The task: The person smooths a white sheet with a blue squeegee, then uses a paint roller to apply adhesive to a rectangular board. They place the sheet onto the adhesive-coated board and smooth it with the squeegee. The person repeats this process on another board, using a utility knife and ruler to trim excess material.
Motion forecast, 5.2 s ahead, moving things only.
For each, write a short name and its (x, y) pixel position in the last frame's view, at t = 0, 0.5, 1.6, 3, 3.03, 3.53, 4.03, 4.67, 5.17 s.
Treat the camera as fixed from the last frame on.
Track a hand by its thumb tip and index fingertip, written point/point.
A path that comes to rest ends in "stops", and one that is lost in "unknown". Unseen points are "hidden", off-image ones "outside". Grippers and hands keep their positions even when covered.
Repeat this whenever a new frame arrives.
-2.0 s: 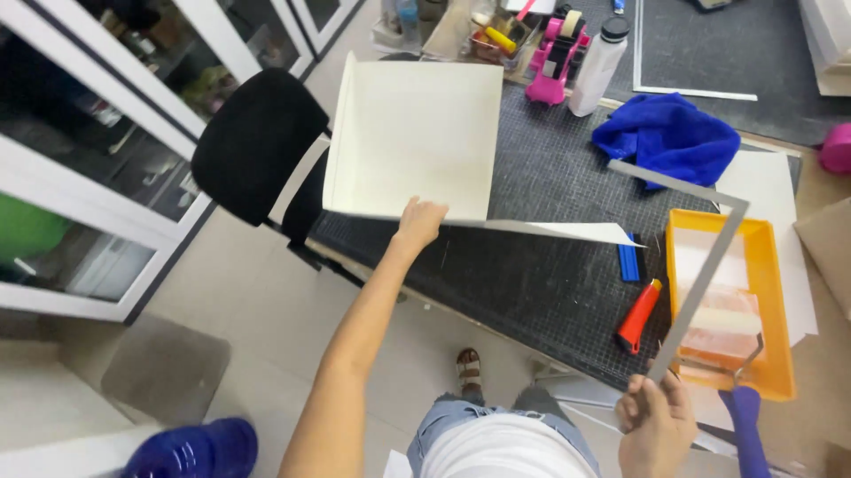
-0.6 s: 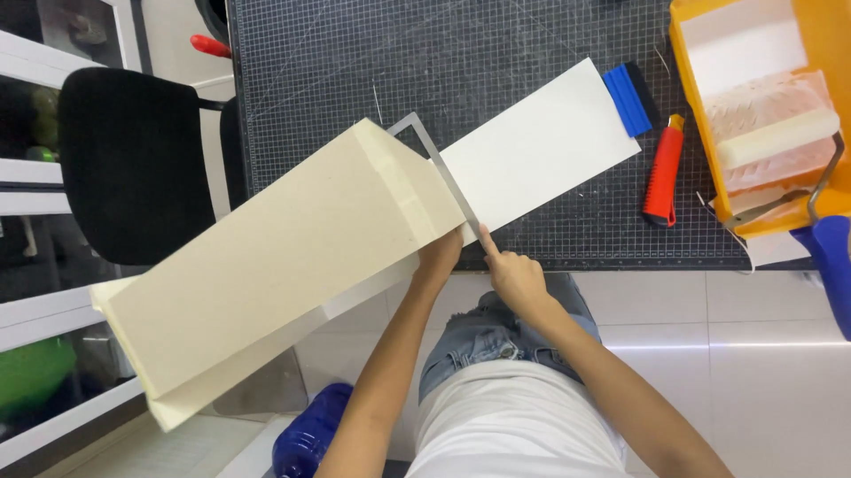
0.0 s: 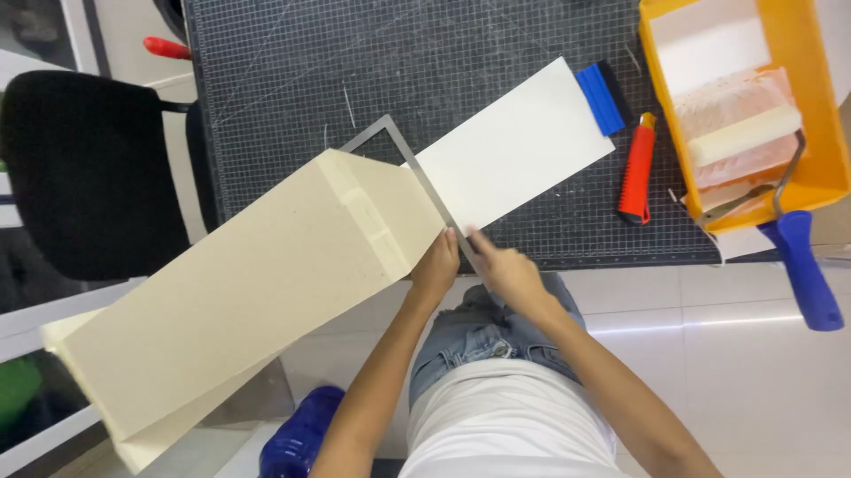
cream cardboard box: (246, 303) (249, 311) (252, 308) (253, 292) (251, 293) (254, 272) (262, 267) (235, 242) (444, 375)
metal L-shaped ruler: (418, 170) (413, 173) (414, 176) (413, 169) (413, 169) (418, 176) (424, 174) (461, 135) (461, 135)
red utility knife: (638, 169) (596, 187) (513, 227) (485, 264) (489, 268) (539, 149) (550, 170) stops
white paper piece: (515, 146) (515, 146) (515, 146) (515, 146) (515, 146) (534, 112) (537, 123) stops
left hand: (457, 234)/(451, 235) (453, 229)/(444, 230) (452, 233)/(442, 232) (455, 236)/(446, 240) (452, 232)/(445, 242) (447, 229)/(435, 216) (421, 208)/(398, 181) (367, 272)/(354, 261) unknown
right hand: (489, 258)/(478, 226) (598, 195)/(598, 178) (518, 241)/(514, 213) (492, 296)/(472, 256) (499, 301)/(479, 264) (541, 192)/(544, 156) (498, 253)/(473, 219) (539, 259)/(527, 254) unknown

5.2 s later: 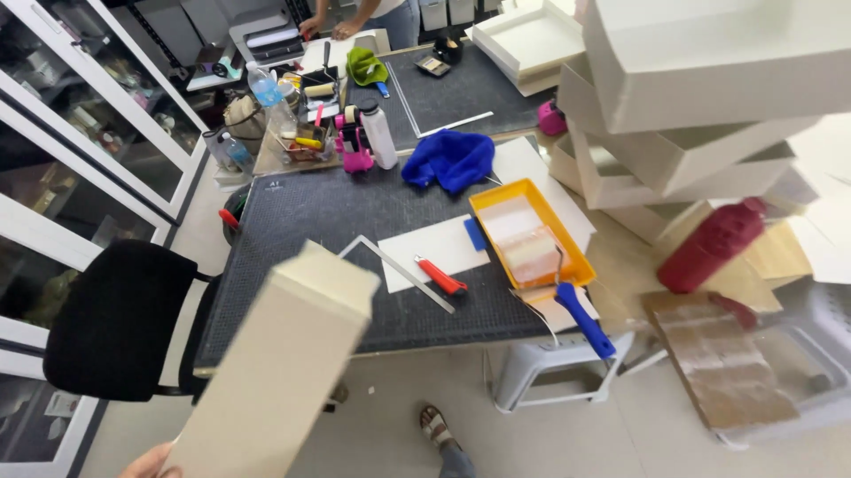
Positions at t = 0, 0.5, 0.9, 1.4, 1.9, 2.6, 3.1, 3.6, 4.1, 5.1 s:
cream cardboard box: (343, 385) outside outside (794, 413) (775, 384) (755, 395) (755, 395) (755, 395) (755, 395) (793, 385)
thin glue brush: (536, 283) (536, 283) (536, 283) (536, 283) (536, 283) (565, 279) (567, 247) (549, 224) (562, 214) (787, 349)

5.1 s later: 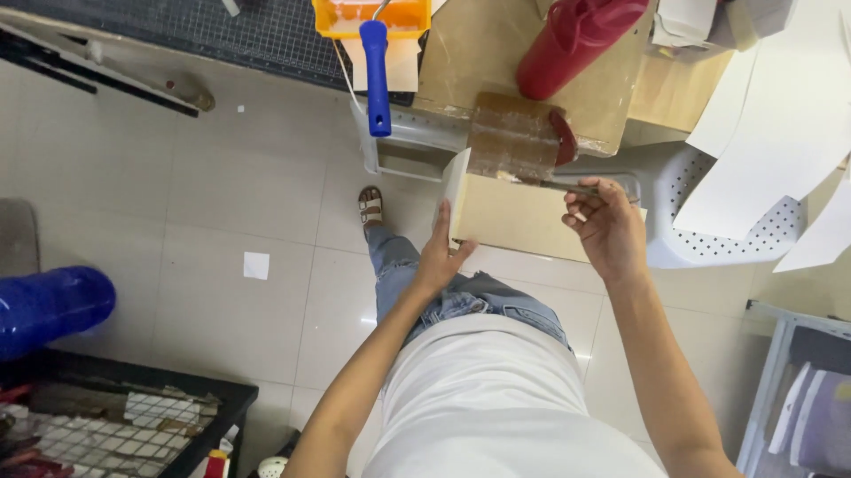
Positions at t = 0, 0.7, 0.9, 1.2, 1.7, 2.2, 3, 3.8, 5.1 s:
cream cardboard box: (539, 219) (541, 228) (540, 226) (549, 226) (542, 228) (538, 227) (531, 224) (490, 220) hidden
thin glue brush: (552, 185) (498, 183) (502, 162) (489, 208) (472, 252) (469, 254) (496, 134) outside hidden
left hand: (476, 238)/(445, 197) (441, 226)/(446, 199) (431, 221)/(449, 202) (416, 223)/(452, 203) (415, 223)/(452, 204) (416, 226)/(450, 205) (422, 220)/(453, 203) (441, 216)/(437, 183) unknown
right hand: (602, 185)/(582, 183) (489, 187)/(491, 183) (499, 167)/(498, 160) (484, 216)/(487, 210) (459, 266)/(464, 265) (464, 261)/(465, 256) (484, 122)/(496, 140) outside outside

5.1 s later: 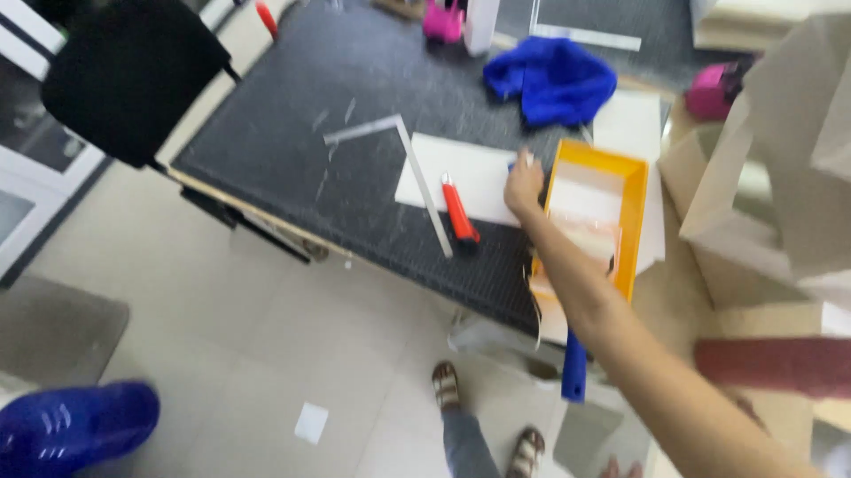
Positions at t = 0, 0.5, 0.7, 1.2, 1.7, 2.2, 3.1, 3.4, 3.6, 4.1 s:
blue squeegee: (516, 167) outside hidden hidden hidden hidden outside outside outside outside
right hand: (523, 157)/(524, 159) outside (627, 465)/(640, 459) outside outside (655, 452)/(659, 447) outside/(723, 464) outside/(718, 467) outside/(713, 465) outside/(723, 474)

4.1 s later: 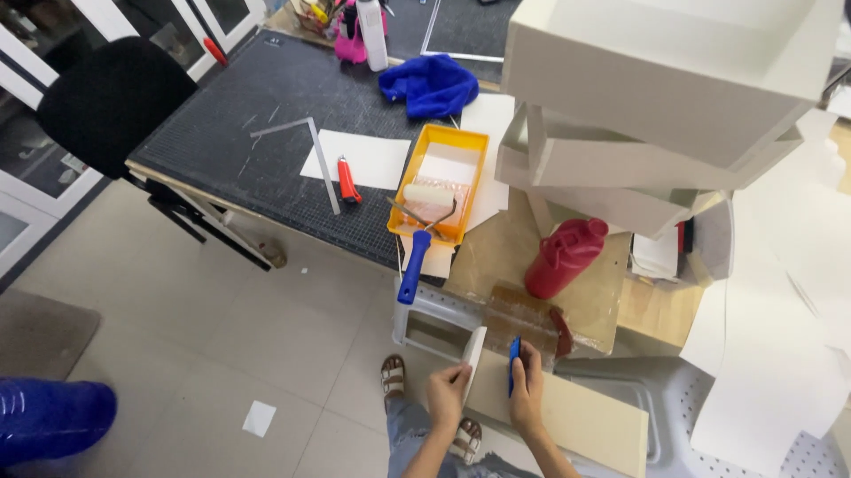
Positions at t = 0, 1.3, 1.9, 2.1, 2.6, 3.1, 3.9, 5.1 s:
blue squeegee: (513, 364) (489, 334) (519, 345) (516, 343) (511, 337) (515, 338) (477, 331) (460, 380)
left hand: (470, 364)/(471, 368) (478, 344)/(475, 340) (481, 334)/(481, 333) (483, 324)/(483, 324) (474, 357)/(470, 353) (464, 393)/(461, 393) (486, 405)/(459, 366) (486, 408)/(456, 368)
right hand: (518, 358)/(520, 341) (493, 341)/(487, 320) (513, 345)/(529, 327) (512, 346)/(527, 328) (507, 342)/(523, 325) (508, 341)/(525, 326) (482, 340)/(480, 323) (469, 386)/(458, 371)

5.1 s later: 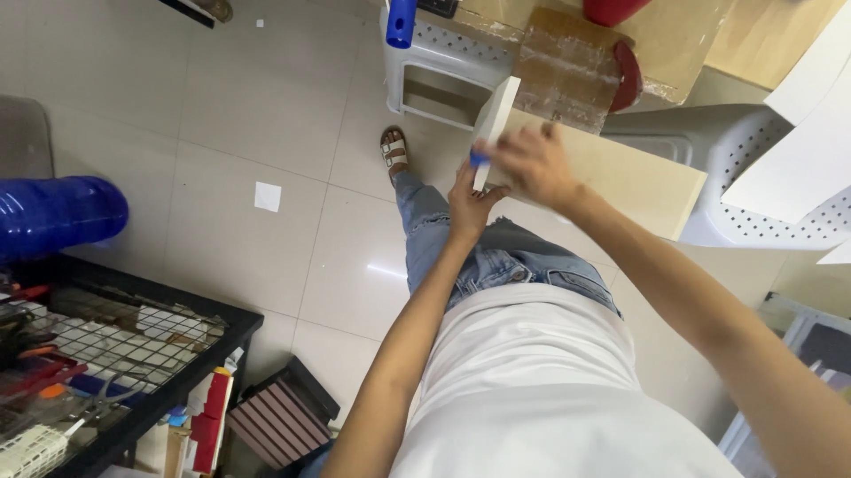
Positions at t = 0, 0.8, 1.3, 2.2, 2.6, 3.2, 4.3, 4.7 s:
blue squeegee: (480, 157) (494, 171) (490, 166) (513, 89) (533, 98) (488, 146) (500, 140) (501, 136)
left hand: (510, 186)/(474, 140) (509, 183)/(476, 139) (511, 183)/(478, 138) (515, 186)/(484, 141) (515, 187)/(483, 141) (501, 178)/(481, 134) (472, 185)/(469, 176) (484, 176)/(475, 176)
right hand: (491, 163)/(478, 145) (506, 169)/(499, 163) (505, 167)/(493, 157) (541, 100)/(516, 79) (542, 102)/(533, 77) (503, 142)/(493, 131) (509, 150)/(497, 134) (510, 146)/(501, 131)

